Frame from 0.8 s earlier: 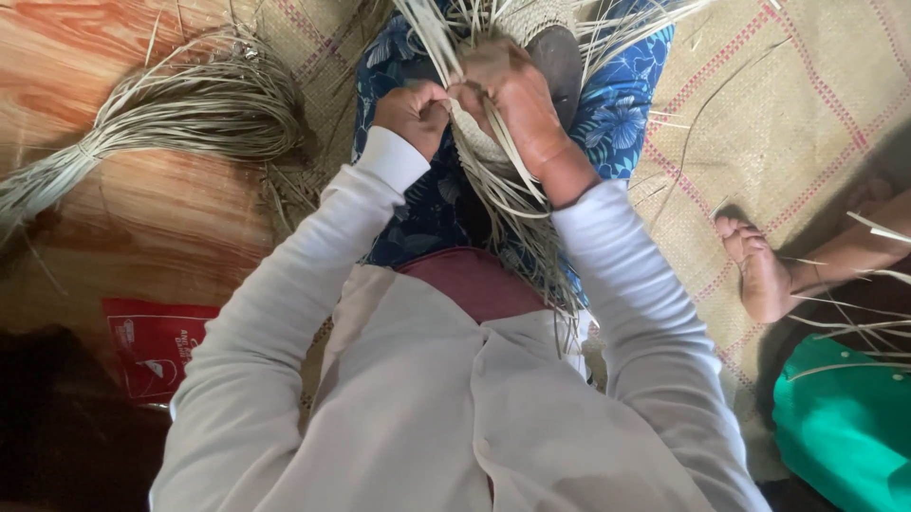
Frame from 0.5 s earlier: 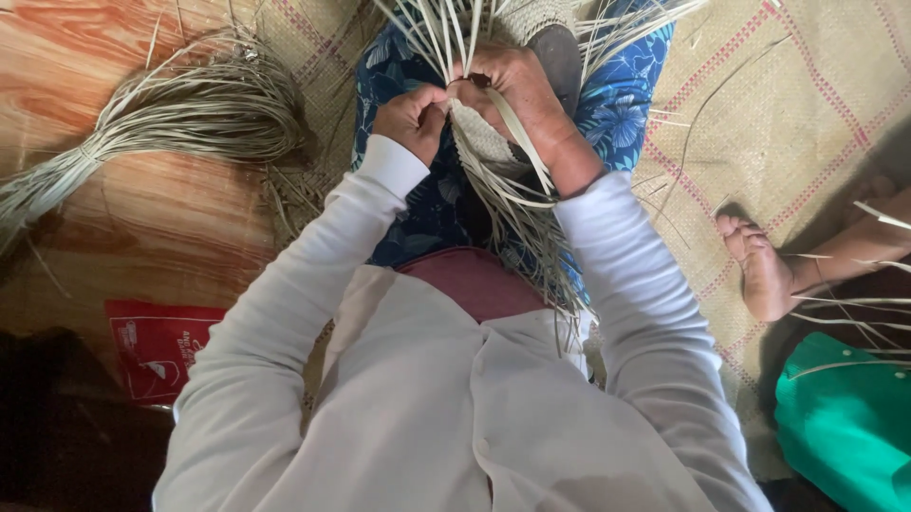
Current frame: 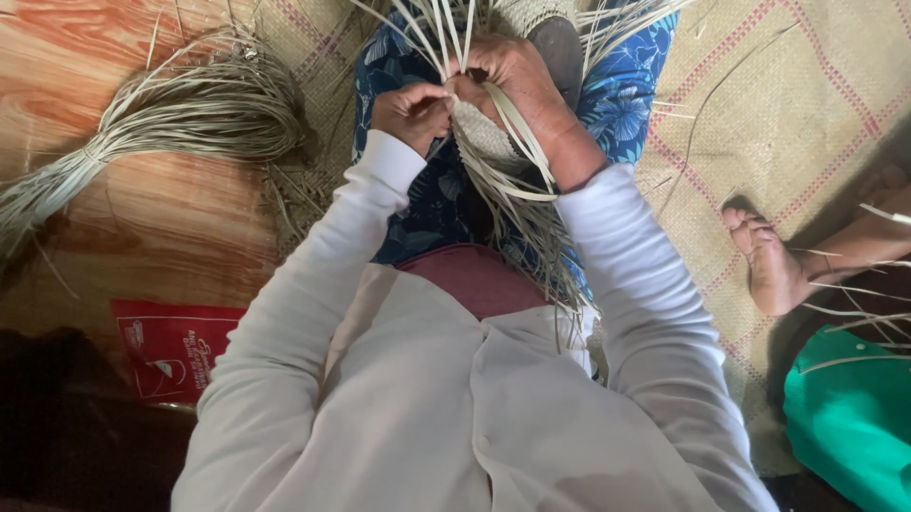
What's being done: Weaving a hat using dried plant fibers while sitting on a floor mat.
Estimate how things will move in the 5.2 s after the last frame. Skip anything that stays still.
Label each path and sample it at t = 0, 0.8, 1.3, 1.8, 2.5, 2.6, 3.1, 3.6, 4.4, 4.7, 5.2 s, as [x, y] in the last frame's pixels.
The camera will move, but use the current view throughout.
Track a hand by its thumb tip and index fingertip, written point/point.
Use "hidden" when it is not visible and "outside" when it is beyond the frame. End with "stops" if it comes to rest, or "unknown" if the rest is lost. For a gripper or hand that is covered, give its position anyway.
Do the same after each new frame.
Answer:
left hand: [450, 106]/[448, 94] [447, 97]/[443, 91] [457, 100]/[457, 93] [451, 99]/[451, 91] [452, 98]/[446, 86] [448, 93]/[446, 83] [456, 97]/[455, 79] [462, 91]/[456, 68] [465, 84]/[461, 70] [458, 84]/[455, 63] [464, 80]/[454, 62]
right hand: [462, 91]/[449, 86] [456, 81]/[448, 74] [459, 53]/[451, 60] [467, 99]/[456, 101] [475, 103]/[470, 105] [480, 119]/[464, 107] [480, 70]/[475, 70] [468, 60]/[455, 49] [475, 64]/[471, 59] [473, 64]/[464, 55] [490, 91]/[485, 94]

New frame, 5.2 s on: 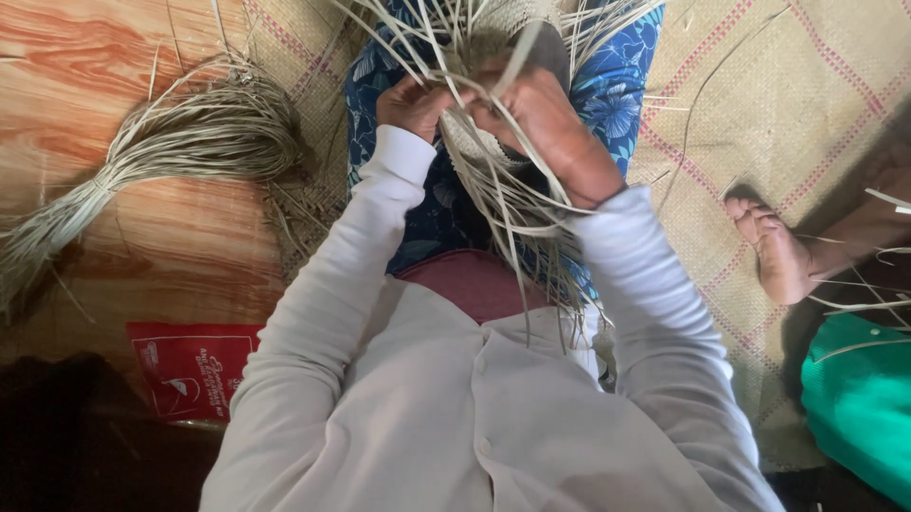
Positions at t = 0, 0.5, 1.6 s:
right hand: [476, 103]/[471, 107] [443, 65]/[446, 57] [471, 96]/[458, 87]

